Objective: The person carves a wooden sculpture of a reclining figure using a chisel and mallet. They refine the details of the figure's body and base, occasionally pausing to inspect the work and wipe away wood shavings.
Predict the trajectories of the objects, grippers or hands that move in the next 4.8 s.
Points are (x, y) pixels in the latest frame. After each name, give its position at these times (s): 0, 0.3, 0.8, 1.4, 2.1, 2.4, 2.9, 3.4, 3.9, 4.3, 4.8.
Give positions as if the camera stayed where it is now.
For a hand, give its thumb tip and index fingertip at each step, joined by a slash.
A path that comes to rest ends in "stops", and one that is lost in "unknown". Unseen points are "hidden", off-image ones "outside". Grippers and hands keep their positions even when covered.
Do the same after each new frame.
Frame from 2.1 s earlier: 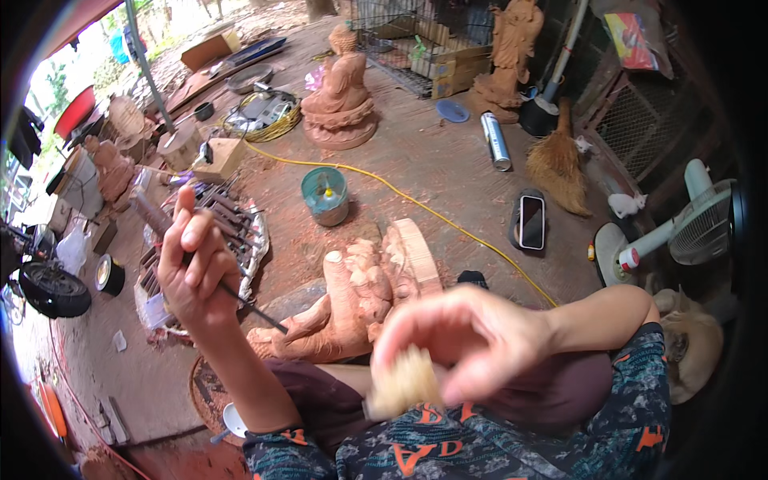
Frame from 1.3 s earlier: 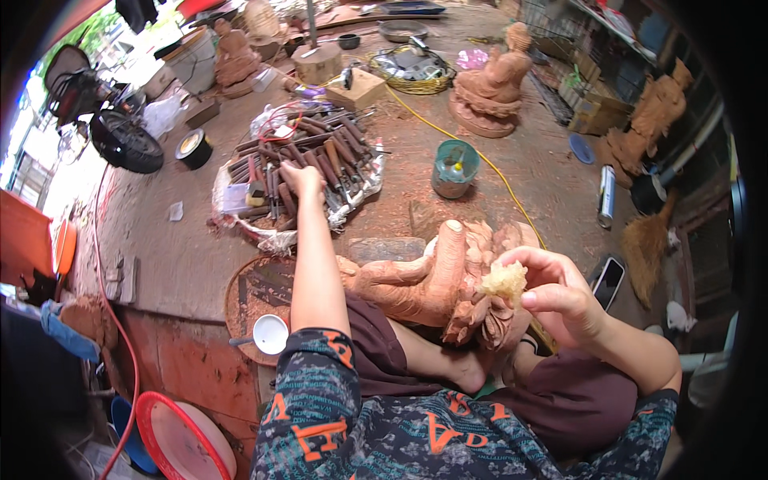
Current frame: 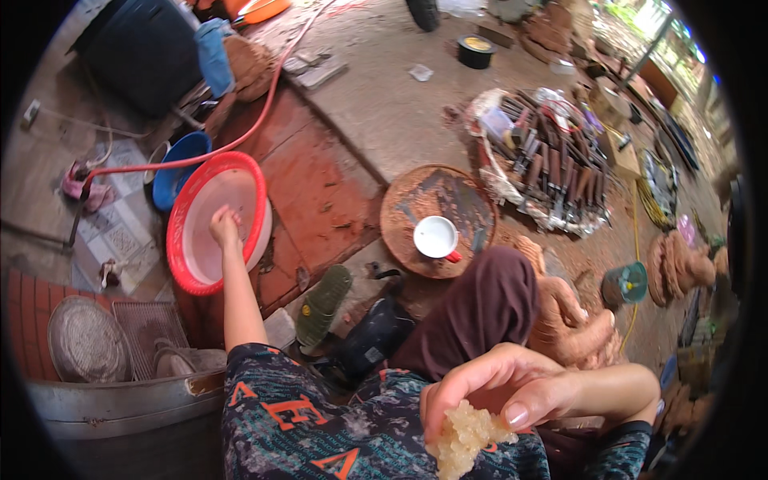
left hand: (228, 209)/(228, 203) (224, 253)/(225, 249) (251, 242)/(251, 248) (246, 241)/(252, 242) (308, 205)/(318, 208) (310, 201)/(317, 198) (230, 226)/(229, 221) (299, 218)/(309, 211) (310, 208)/(318, 216) (302, 198)/(304, 211) (324, 238)/(321, 228)
right hand: (514, 429)/(429, 425) (453, 454)/(361, 461) (361, 199)/(333, 217) (347, 204)/(324, 216) (314, 213)/(305, 210) (322, 212)/(314, 208) (311, 210)/(301, 219) (308, 208)/(298, 213) (309, 219)/(307, 204) (306, 231)/(304, 217) (342, 322)/(347, 317)

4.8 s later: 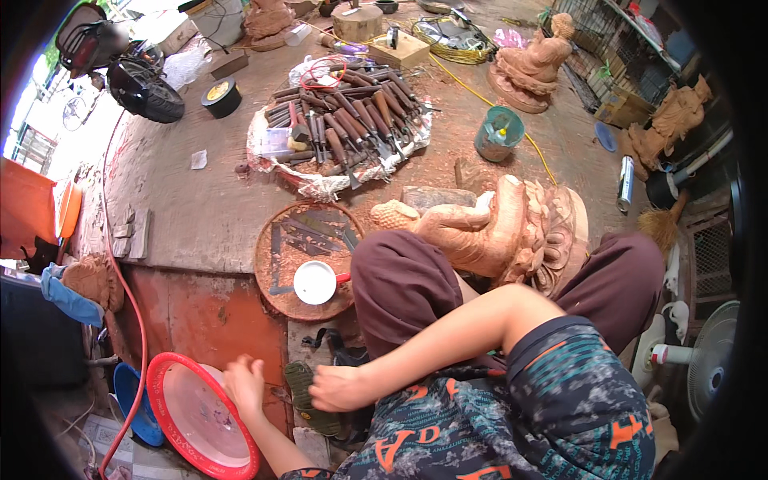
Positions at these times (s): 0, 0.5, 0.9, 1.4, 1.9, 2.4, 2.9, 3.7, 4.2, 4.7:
narrow chisel with dark wooden handle: hidden hidden hidden hidden hidden hidden hidden (324, 133) (507, 110) (552, 293)
flat yellow-brown mallet with holes: hidden (596, 285) (596, 285) (596, 285) (596, 285) (572, 311) (602, 304) (614, 306) (629, 287) (636, 303)
left hand: (254, 364)/(245, 359) (400, 332)/(350, 304) (376, 329)/(331, 305) (324, 312)/(331, 310) (308, 248)/(287, 227) (342, 121)/(334, 124) (336, 131)/(336, 132) (351, 118)/(345, 115) (506, 86)/(513, 69) (566, 323)/(572, 307)
right hand: (330, 403)/(330, 396) (424, 380)/(397, 372) (441, 381)/(438, 368) (435, 384)/(443, 373) (609, 308)/(605, 287) (562, 348)/(572, 318) (585, 319)/(597, 305) (602, 309)/(612, 300) (602, 305)/(612, 292) (618, 306)/(633, 291)

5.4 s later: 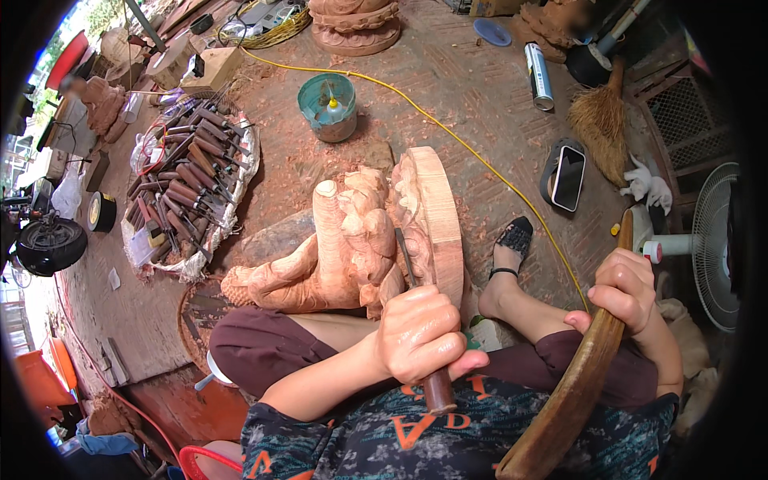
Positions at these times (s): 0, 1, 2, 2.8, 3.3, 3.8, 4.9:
narrow chisel with dark wooden handle: (422, 330) (424, 320) (436, 321) (436, 313) (440, 312) (424, 290) (378, 327)
flat yellow-brown mallet with holes: (594, 348) (597, 344) (578, 334) (578, 317) (604, 337) (585, 311) (525, 360)
left hand: (482, 366)/(452, 341) (498, 325)/(454, 323) (503, 338)/(467, 332) (509, 326)/(467, 317) (511, 324)/(473, 315) (495, 280)/(451, 285) (418, 345)/(401, 336)
right hand: (558, 312)/(585, 290) (581, 274)/(592, 276) (562, 283)/(579, 276) (574, 274)/(589, 269) (571, 288)/(593, 284) (573, 273)/(590, 261) (543, 319)/(547, 318)

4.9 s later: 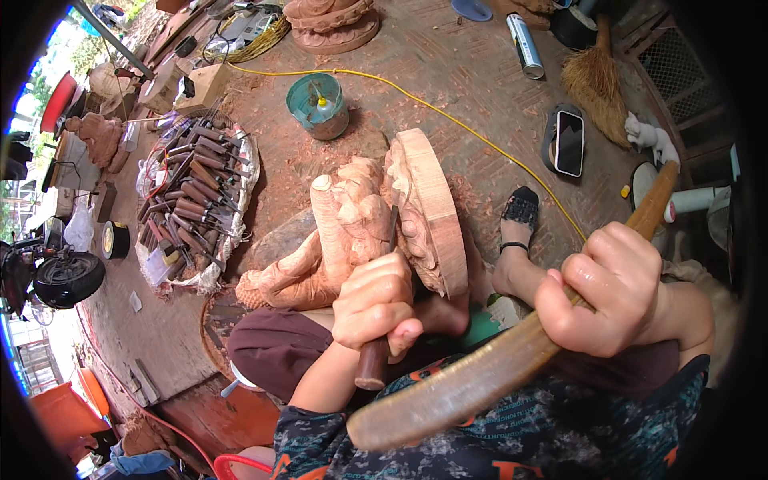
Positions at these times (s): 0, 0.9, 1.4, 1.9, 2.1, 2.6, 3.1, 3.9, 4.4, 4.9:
narrow chisel with dark wooden handle: (382, 306) (322, 252) (316, 272) (366, 148) (379, 128) (384, 120) (408, 140) (399, 143) (387, 148) (396, 134)
flat yellow-brown mallet with holes: (540, 336) (526, 317) (524, 319) (578, 128) (584, 127) (552, 85) (599, 138) (567, 114) (581, 127) (583, 119)
left hand: (421, 323)/(407, 315) (280, 282)/(309, 209) (287, 303)/(242, 194) (347, 75)/(354, 50) (385, 49)/(384, 43) (396, 44)/(393, 44) (435, 53)/(430, 47) (431, 65)/(425, 63) (405, 75)/(397, 74) (422, 73)/(419, 79)
right hand: (555, 291)/(558, 288) (534, 321)/(527, 294) (538, 323)/(525, 303) (554, 171)/(541, 129) (537, 100)/(527, 74) (533, 101)/(521, 51) (553, 109)/(537, 47) (558, 126)/(542, 69) (545, 139)/(544, 78) (544, 125)/(534, 67)

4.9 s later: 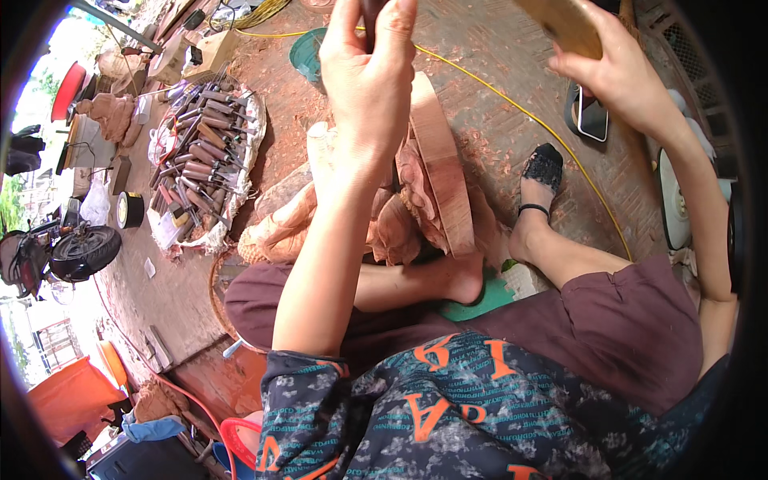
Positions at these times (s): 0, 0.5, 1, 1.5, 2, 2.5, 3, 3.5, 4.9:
narrow chisel with dark wooden handle: (378, 66) (301, 119) (329, 112) (342, 98) (342, 91) (385, 202) (470, 215) (487, 211) (465, 306)
flat yellow-brown mallet with holes: (594, 54) (603, 72) (602, 90) (606, 96) (602, 81) (584, 87) (578, 95) (587, 106) (569, 170)
left hand: (398, 1)/(399, 10) (240, 44)/(249, 19) (289, 30)/(289, 29) outside (336, 11)/(334, 6) (476, 185)/(400, 120) (583, 247)/(570, 185) (581, 258)/(571, 202) (525, 331)/(534, 323)
right hand: (550, 58)/outside (568, 86)/(558, 15) (564, 124)/(554, 51) (568, 117)/(560, 47) (555, 91)/(549, 36) (564, 135)/(562, 90) (585, 165)/(576, 112) (585, 170)/(579, 130) (571, 217)/(562, 156)

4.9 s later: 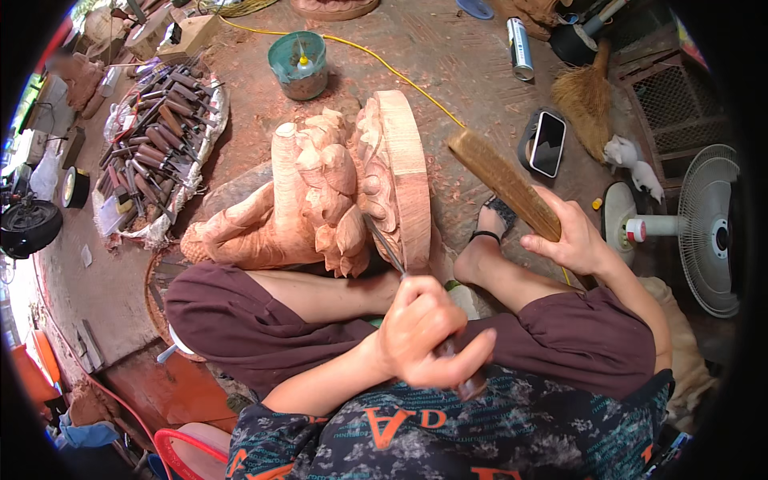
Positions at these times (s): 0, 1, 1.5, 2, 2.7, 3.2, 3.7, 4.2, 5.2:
narrow chisel with dark wooden handle: (426, 318) (140, 170) hidden hidden hidden hidden hidden hidden hidden
flat yellow-brown mallet with holes: (528, 202) (514, 252) (519, 211) (510, 169) (455, 157) (503, 216) (532, 218) (521, 218) (512, 221)
chisel with brown wooden handle: hidden hidden hidden (156, 160) (133, 125) hidden hidden hidden hidden
left hand: (482, 344)/(496, 334) (156, 149)/(153, 146) (159, 163)/(145, 163) (164, 155)/(152, 154) (116, 100)/(135, 91) (266, 179)/(263, 110) (249, 203)/(262, 127) (154, 198)/(166, 135) unknown
right hand: (525, 244)/(522, 188) (524, 282)/(505, 236) (523, 249)/(513, 197) (509, 221)/(506, 153) (481, 216)/(472, 125) (492, 235)/(511, 149) (492, 235)/(513, 151) (491, 234)/(520, 135) (474, 251)/(515, 144)

